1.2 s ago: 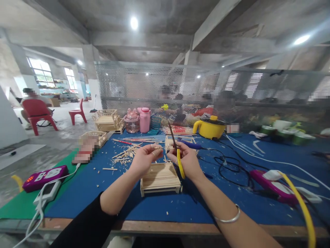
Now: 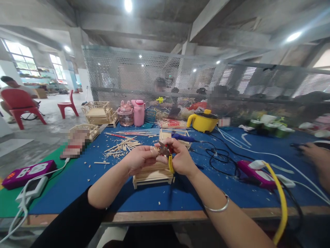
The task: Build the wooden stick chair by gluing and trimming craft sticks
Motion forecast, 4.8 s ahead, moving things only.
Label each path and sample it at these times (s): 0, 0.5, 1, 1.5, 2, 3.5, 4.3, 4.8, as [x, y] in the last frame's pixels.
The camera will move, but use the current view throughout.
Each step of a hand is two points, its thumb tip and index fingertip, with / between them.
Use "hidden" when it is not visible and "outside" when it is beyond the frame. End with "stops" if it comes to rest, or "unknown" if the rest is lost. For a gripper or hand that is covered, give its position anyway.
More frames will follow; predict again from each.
bunch of short wooden sticks: [156, 148] [154, 148] [155, 145] [157, 143] [157, 148] [150, 144] stops
left hand: [162, 153]/[162, 151] [161, 154]/[158, 142] [160, 153]/[158, 141] [157, 139]/[161, 144] [161, 149]/[161, 151] [147, 148]/[156, 143] [147, 148]/[155, 146] [147, 148]/[156, 147]
right hand: [156, 161]/[160, 146] [154, 160]/[158, 147] [154, 161]/[158, 145] [157, 155]/[164, 141] [154, 158]/[160, 144] [167, 154]/[159, 140] stops

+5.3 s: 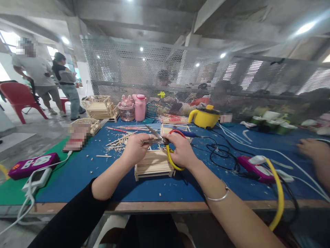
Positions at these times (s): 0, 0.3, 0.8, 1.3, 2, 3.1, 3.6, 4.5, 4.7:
scissors with yellow and red handles: [166, 143] [166, 142] [166, 145] [171, 138] [165, 141] [165, 141] [165, 142] [155, 147] [150, 152]
bunch of short wooden sticks: [152, 138] [152, 139] [149, 139] [151, 135] [151, 137] [151, 137] [151, 138] [135, 134] [134, 136]
left hand: [148, 142]/[158, 141] [148, 142]/[158, 142] [152, 142]/[157, 145] [155, 136]/[156, 136] [150, 141]/[157, 140] [148, 141]/[156, 140] [150, 139]/[156, 139] [139, 136]/[136, 141] [138, 136]/[135, 142]
right hand: [166, 149]/[160, 137] [167, 148]/[161, 137] [165, 150]/[157, 140] [171, 144]/[166, 131] [166, 148]/[159, 135] [166, 148]/[159, 135] [167, 147]/[160, 136] [153, 152]/[148, 143] [154, 157]/[145, 150]

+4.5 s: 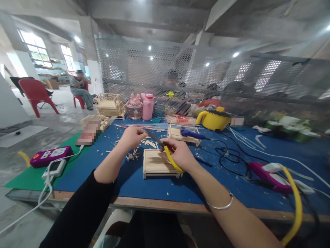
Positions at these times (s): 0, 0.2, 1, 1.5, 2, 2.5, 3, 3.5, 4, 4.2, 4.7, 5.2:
scissors with yellow and red handles: [164, 147] [158, 151] [175, 143] [174, 143] [179, 142] [175, 143] [175, 144] [172, 146] [181, 143] [188, 140] [181, 141] [183, 140]
bunch of short wooden sticks: [144, 133] [143, 135] [159, 145] [164, 148] [164, 143] [164, 142] [164, 141] [163, 143] [165, 138] [165, 137] [164, 138] [160, 134]
left hand: [147, 135]/[145, 140] [147, 136]/[143, 140] [169, 144]/[163, 147] [174, 148]/[167, 153] [172, 144]/[166, 149] [172, 145]/[170, 146] [173, 143]/[172, 143] [174, 149]/[172, 146] [173, 141]/[169, 131] [173, 140]/[169, 139] [171, 138]/[167, 139] [167, 135]/[164, 135]
right hand: [162, 152]/[157, 142] [162, 156]/[153, 149] [167, 149]/[166, 139] [169, 151]/[165, 139] [170, 145]/[172, 132] [166, 149]/[168, 136] [165, 149]/[168, 135] [167, 150]/[166, 137] [169, 146]/[173, 132] [175, 142]/[181, 129] [170, 145]/[175, 133] [173, 143]/[175, 133]

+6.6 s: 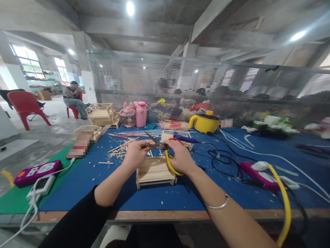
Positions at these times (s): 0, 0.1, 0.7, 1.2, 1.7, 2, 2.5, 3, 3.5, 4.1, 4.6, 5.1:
scissors with yellow and red handles: [165, 147] [165, 147] [164, 148] [165, 148] [166, 149] [166, 150] [167, 150] [168, 148] [174, 142] [208, 175] [210, 172] [210, 172]
bunch of short wooden sticks: [150, 145] [150, 145] [148, 143] [148, 143] [149, 147] [149, 147] [149, 147] [151, 145] [145, 141] [142, 139] [151, 157] [146, 153]
left hand: [151, 147]/[157, 143] [152, 146]/[157, 143] [151, 144]/[155, 141] [153, 144]/[155, 143] [153, 152]/[157, 150] [151, 151]/[155, 152] [151, 150]/[157, 148] [157, 147]/[155, 146] [150, 141]/[150, 141] [147, 138]/[145, 134] [154, 163]/[160, 147] [144, 137]/[145, 135]
right hand: [167, 155]/[160, 143] [167, 155]/[160, 144] [166, 154]/[160, 143] [168, 152]/[161, 143] [168, 155]/[161, 144] [169, 154]/[162, 142] [169, 152]/[162, 142] [169, 150]/[164, 142] [170, 143]/[170, 135] [209, 178]/[206, 168] [176, 153]/[170, 148] [163, 157]/[159, 155]

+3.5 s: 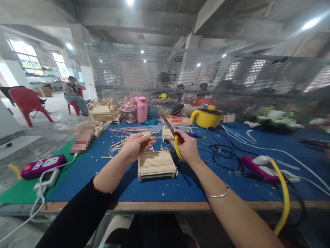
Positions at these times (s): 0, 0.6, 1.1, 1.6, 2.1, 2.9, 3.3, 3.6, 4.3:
scissors with yellow and red handles: [175, 136] [208, 168] [206, 161] stops
bunch of short wooden sticks: [146, 136] [143, 134] [152, 152] [147, 148] [143, 145] stops
left hand: [151, 136]/[151, 135] [148, 133]/[146, 129] [155, 158]/[161, 142] [145, 132]/[146, 130] [147, 145]/[147, 149] [146, 145]/[144, 152] stops
right hand: [171, 138]/[171, 130] [210, 172]/[207, 162] [177, 147]/[171, 143] [164, 151]/[160, 150] [161, 151]/[159, 154] [164, 150]/[163, 153] [164, 147]/[163, 147] [163, 152]/[165, 154] [172, 149]/[166, 152]

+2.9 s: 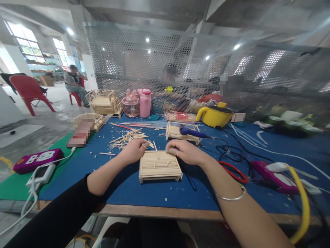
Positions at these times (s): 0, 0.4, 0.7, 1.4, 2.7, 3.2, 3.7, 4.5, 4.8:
bunch of short wooden sticks: [146, 144] [146, 144] [146, 144] [146, 144] [145, 145] [146, 143] [147, 151] [148, 150] [145, 145]
left hand: [149, 142]/[147, 150] [150, 143]/[148, 149] [150, 144]/[147, 150] [150, 143]/[148, 150] [148, 143]/[148, 149] [151, 141]/[152, 145] [153, 154]/[152, 153] [155, 149]/[151, 156] [151, 145]/[149, 151]
right hand: [169, 150]/[167, 153] [169, 146]/[167, 146] [168, 151]/[169, 154] [178, 149]/[171, 151] [182, 149]/[178, 146] [167, 155]/[160, 157] [173, 149]/[168, 148] [190, 167]/[197, 174] [171, 156]/[167, 157]

